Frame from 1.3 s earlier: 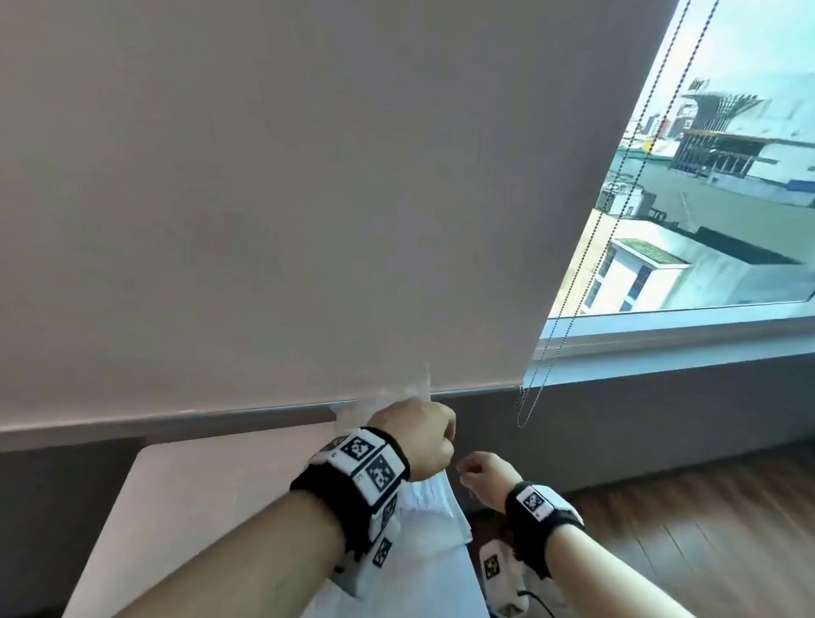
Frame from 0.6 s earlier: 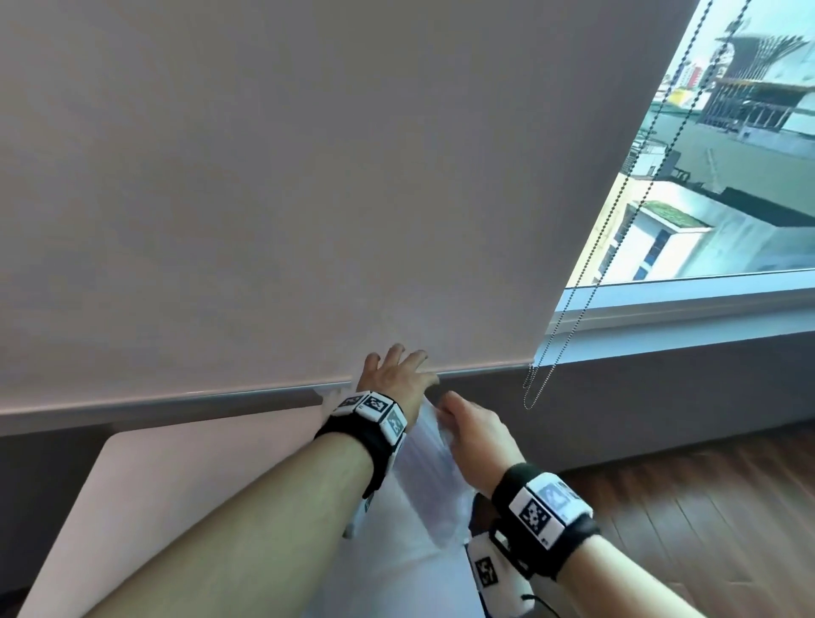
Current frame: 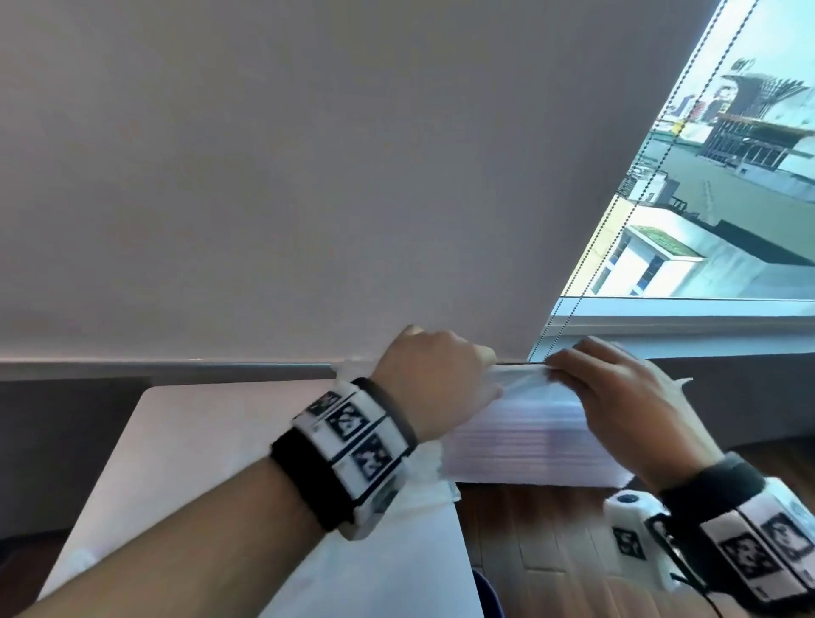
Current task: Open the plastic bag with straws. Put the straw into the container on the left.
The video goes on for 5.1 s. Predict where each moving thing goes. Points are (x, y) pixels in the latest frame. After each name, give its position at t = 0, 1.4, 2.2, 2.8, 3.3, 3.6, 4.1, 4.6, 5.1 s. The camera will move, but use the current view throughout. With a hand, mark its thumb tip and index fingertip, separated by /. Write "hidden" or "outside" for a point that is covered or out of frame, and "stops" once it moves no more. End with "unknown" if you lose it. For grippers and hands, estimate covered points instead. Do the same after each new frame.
clear plastic bag of wrapped straws: (525, 431) outside outside outside outside outside outside outside outside
left hand: (505, 379)/(481, 371) outside outside outside outside outside outside outside outside
right hand: (556, 376)/(546, 373) outside outside outside outside/(314, 582) outside/(310, 595) outside/(305, 604) outside/(322, 594) outside/(302, 587)

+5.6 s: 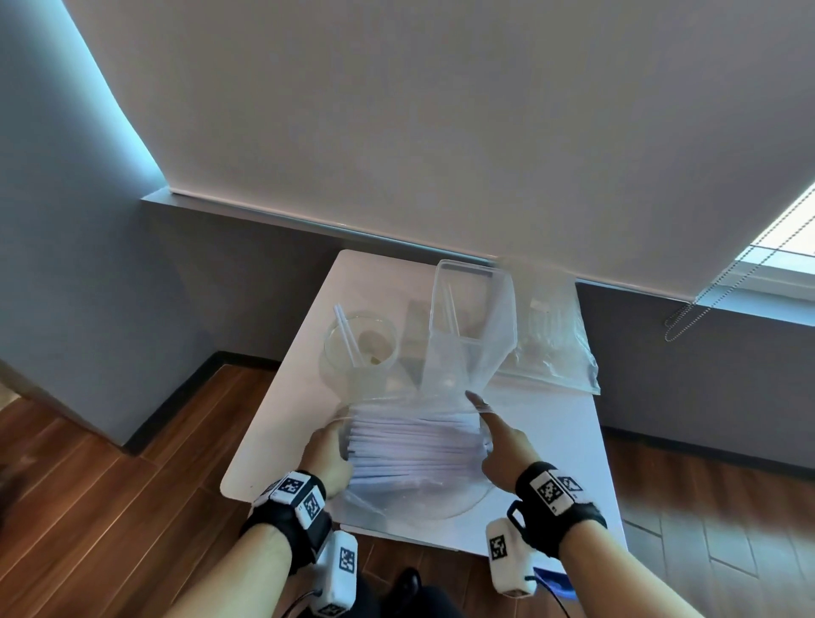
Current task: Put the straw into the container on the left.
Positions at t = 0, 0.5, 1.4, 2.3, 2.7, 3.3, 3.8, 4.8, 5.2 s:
bunch of white wrapped straws: hidden hidden hidden hidden hidden hidden (403, 430) (359, 314) (346, 334)
left hand: (345, 464)/(359, 416) (360, 427)/(355, 406) (359, 477)/(352, 408) (342, 463)/(344, 411) (343, 468)/(342, 402) (359, 454)/(349, 408) (352, 465)/(348, 416) (349, 457)/(354, 399) (354, 474)/(357, 409)
right hand: (497, 455)/(465, 388) (491, 440)/(465, 406) (481, 449)/(469, 406) (389, 440)/(375, 422) (384, 437)/(378, 430) (364, 447)/(368, 430) (378, 436)/(376, 417) (322, 290)/(355, 296) (360, 339)/(340, 343)

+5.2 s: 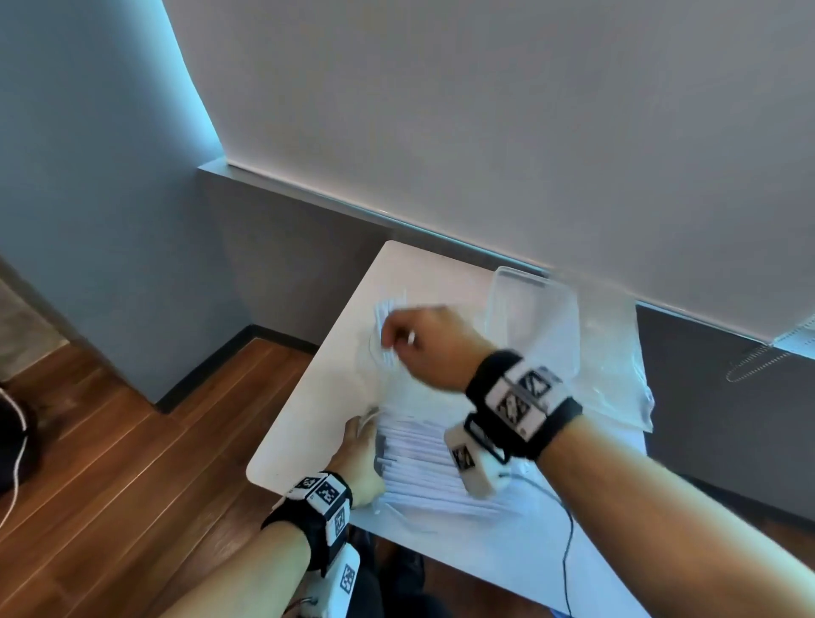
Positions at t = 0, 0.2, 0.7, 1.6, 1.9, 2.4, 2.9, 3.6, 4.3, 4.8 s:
clear plastic bag of wrapped straws: (448, 466) (464, 459) (459, 462) (457, 461) (451, 463) (453, 465) (457, 459) (457, 463) stops
bunch of white wrapped straws: hidden hidden hidden (458, 456) (468, 367) (404, 339) hidden hidden hidden hidden
left hand: (380, 479)/(390, 411) (390, 471)/(382, 412) (402, 472)/(397, 420) (385, 468)/(384, 418) (379, 476)/(384, 409) (386, 482)/(380, 399) (378, 487)/(376, 399) (381, 504)/(374, 404) stops
right hand: (409, 344)/(387, 346) (433, 462)/(412, 451) (427, 481)/(420, 460) (422, 446)/(435, 449) (440, 315)/(461, 347) (386, 292)/(438, 261) (424, 478)/(406, 468) (420, 491)/(410, 473) (426, 495)/(417, 490) (413, 503)/(413, 490)

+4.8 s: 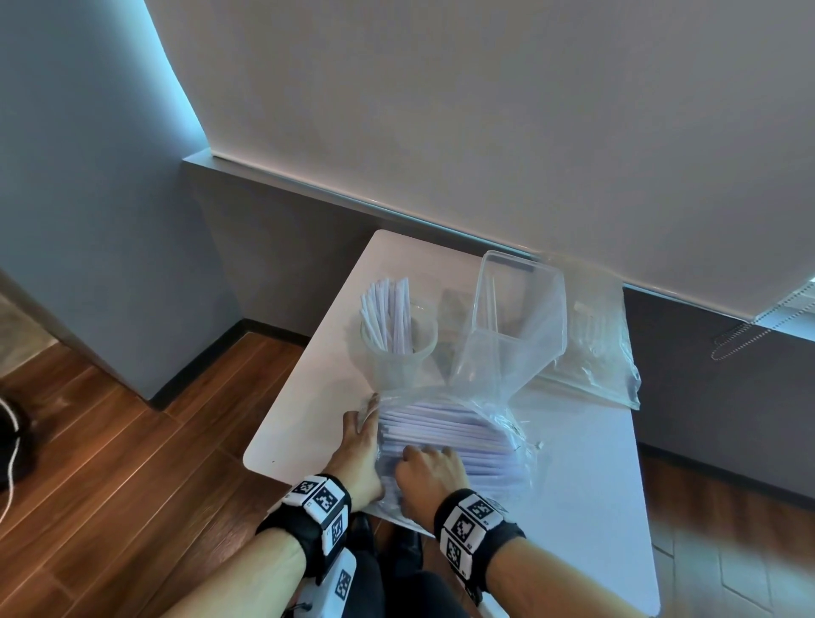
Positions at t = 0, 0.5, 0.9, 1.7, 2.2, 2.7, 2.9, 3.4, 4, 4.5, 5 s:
bunch of white wrapped straws: hidden hidden hidden (449, 454) (458, 460) (421, 250) (401, 321) hidden hidden hidden hidden
left hand: (374, 487)/(372, 388) (378, 487)/(374, 388) (386, 487)/(375, 388) (384, 475)/(368, 392) (385, 479)/(372, 392) (381, 479)/(368, 387) (386, 480)/(371, 386) (381, 479)/(371, 387) (379, 473)/(372, 390) stops
right hand: (408, 484)/(409, 471) (408, 488)/(406, 485) (415, 482)/(418, 485) (417, 449)/(432, 459) (442, 437)/(457, 449) (403, 204)/(422, 220) (379, 282)/(414, 268) (417, 424)/(397, 435) (428, 517)/(415, 505) (419, 486)/(413, 472) (422, 490)/(418, 481)

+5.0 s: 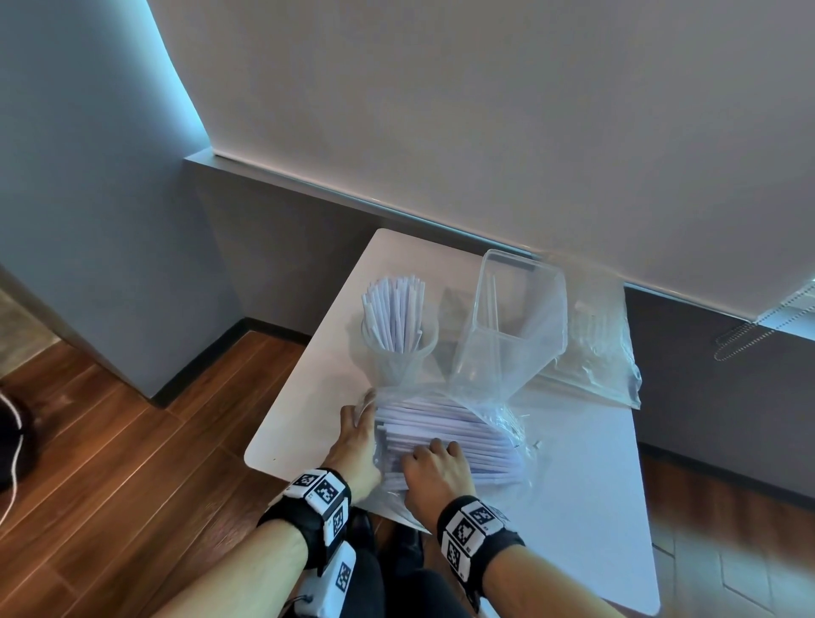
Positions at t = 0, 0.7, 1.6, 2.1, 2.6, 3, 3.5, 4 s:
bunch of white wrapped straws: hidden (448, 455) (458, 210) (414, 274) (397, 315) hidden hidden hidden
right hand: (422, 488)/(418, 480) (420, 450)/(425, 455) (433, 182)/(444, 195) (403, 257)/(411, 261) (428, 254)/(415, 237) (421, 461)/(403, 447) (426, 476)/(418, 468) (417, 480)/(414, 468)

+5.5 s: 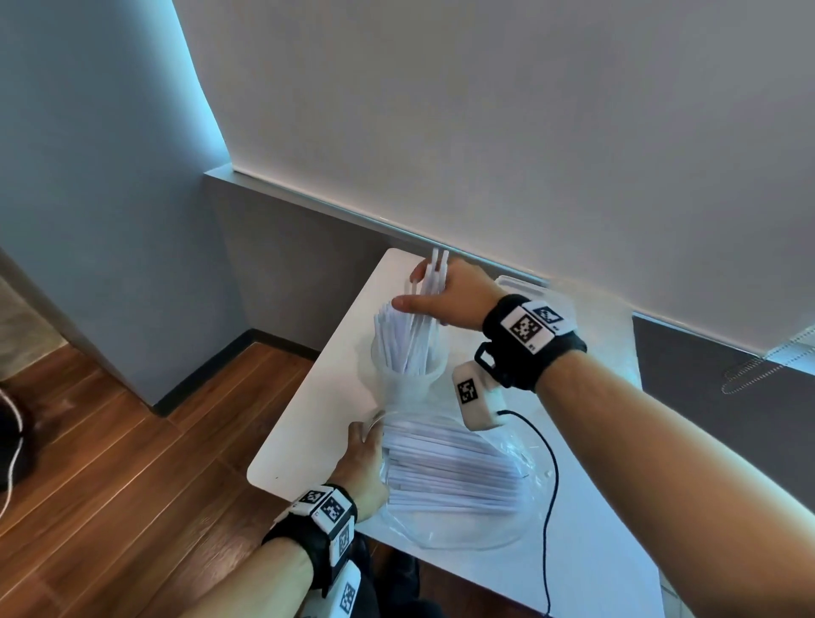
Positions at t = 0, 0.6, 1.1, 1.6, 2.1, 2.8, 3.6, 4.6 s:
left hand: (382, 488)/(385, 408) (383, 482)/(386, 405) (382, 482)/(381, 405) (386, 484)/(383, 405) (382, 485)/(382, 408) (377, 487)/(373, 445) (382, 489)/(384, 428) (379, 486)/(383, 432)
right hand: (395, 298)/(418, 291) (384, 328)/(403, 276) (354, 345)/(365, 287) (386, 310)/(380, 296) (368, 304)/(377, 304) (421, 499)/(398, 490) (426, 498)/(417, 476) (418, 497)/(415, 476)

